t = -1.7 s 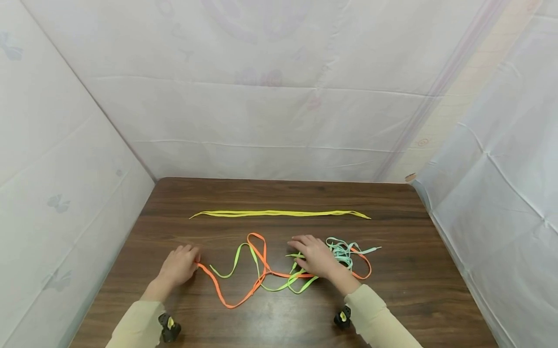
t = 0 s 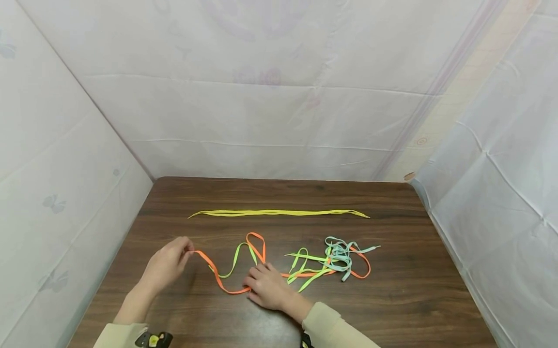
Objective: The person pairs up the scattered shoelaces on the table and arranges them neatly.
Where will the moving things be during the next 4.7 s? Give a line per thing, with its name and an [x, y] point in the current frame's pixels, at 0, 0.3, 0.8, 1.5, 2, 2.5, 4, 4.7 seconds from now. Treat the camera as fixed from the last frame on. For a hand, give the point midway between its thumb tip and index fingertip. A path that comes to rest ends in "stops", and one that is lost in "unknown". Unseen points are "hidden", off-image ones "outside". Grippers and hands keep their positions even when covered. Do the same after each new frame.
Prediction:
orange shoelace: [243, 291] [243, 292] [244, 287] [254, 272] [259, 263] [265, 254] [268, 245] [270, 242]
left hand: [183, 255] [183, 254] [183, 255] [175, 258] [169, 259] [166, 260] [161, 250] [161, 246]
right hand: [237, 291] [240, 289] [240, 284] [251, 271] [269, 269] [286, 257] [344, 243] [361, 241]

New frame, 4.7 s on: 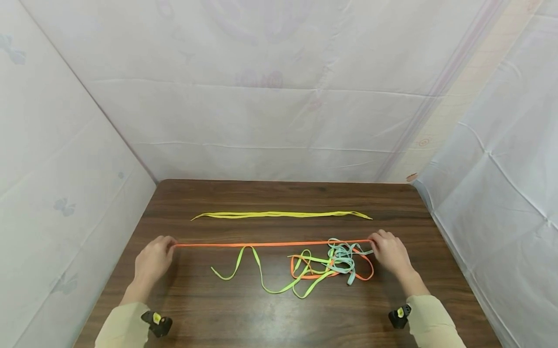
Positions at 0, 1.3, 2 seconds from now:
orange shoelace: [273, 244] [279, 230] [282, 226]
left hand: [165, 248] [175, 232] [181, 223]
right hand: [364, 242] [371, 225] [370, 220]

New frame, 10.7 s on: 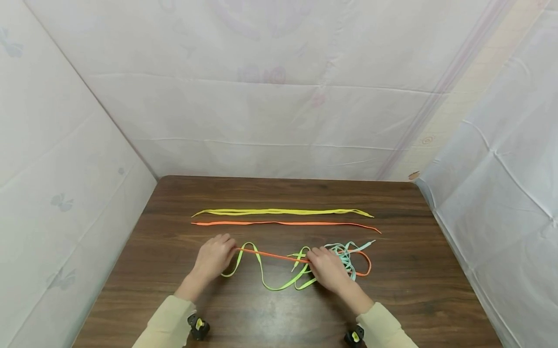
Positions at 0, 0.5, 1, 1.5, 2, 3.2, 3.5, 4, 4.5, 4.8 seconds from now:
orange shoelace: [305, 261] [314, 257] [309, 253] [300, 254] [292, 250] [283, 246] [283, 244] [283, 241] [283, 232] [283, 226]
neon green shoelace: [306, 284] [316, 279] [324, 281] [331, 282] [336, 283] stops
tangled mint blue shoelaces: [344, 255] [347, 246] [342, 262] [355, 265] [368, 274] stops
left hand: [228, 250] [215, 250] [207, 250] [196, 250] [184, 248] [166, 246] [165, 245] [170, 239] [173, 231] [174, 226]
right hand: [302, 263] [319, 261] [335, 260] [349, 260] [359, 255] [380, 249] [383, 248] [379, 240] [376, 231] [372, 226]

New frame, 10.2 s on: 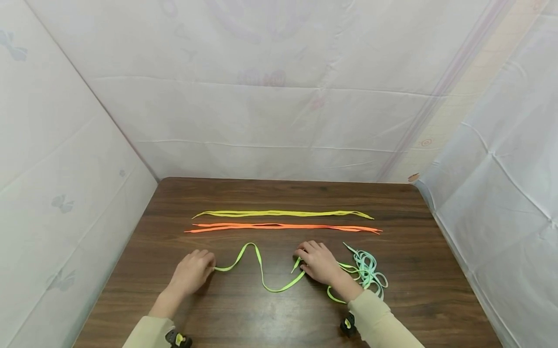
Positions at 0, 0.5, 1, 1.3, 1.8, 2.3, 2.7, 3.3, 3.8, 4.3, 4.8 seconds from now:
neon green shoelace: [262, 280] [262, 279] [262, 279] [262, 279] [262, 279] [262, 280] [265, 276] [266, 252] [271, 245] [279, 243] [284, 235]
left hand: [204, 271] [201, 267] [202, 269] [202, 268] [197, 267] [184, 263] [174, 264] [165, 260] [163, 260] [169, 255] [170, 244]
right hand: [290, 261] [288, 261] [286, 259] [283, 257] [279, 247] [298, 236] [319, 230] [347, 229] [362, 232] [375, 233] [385, 230]

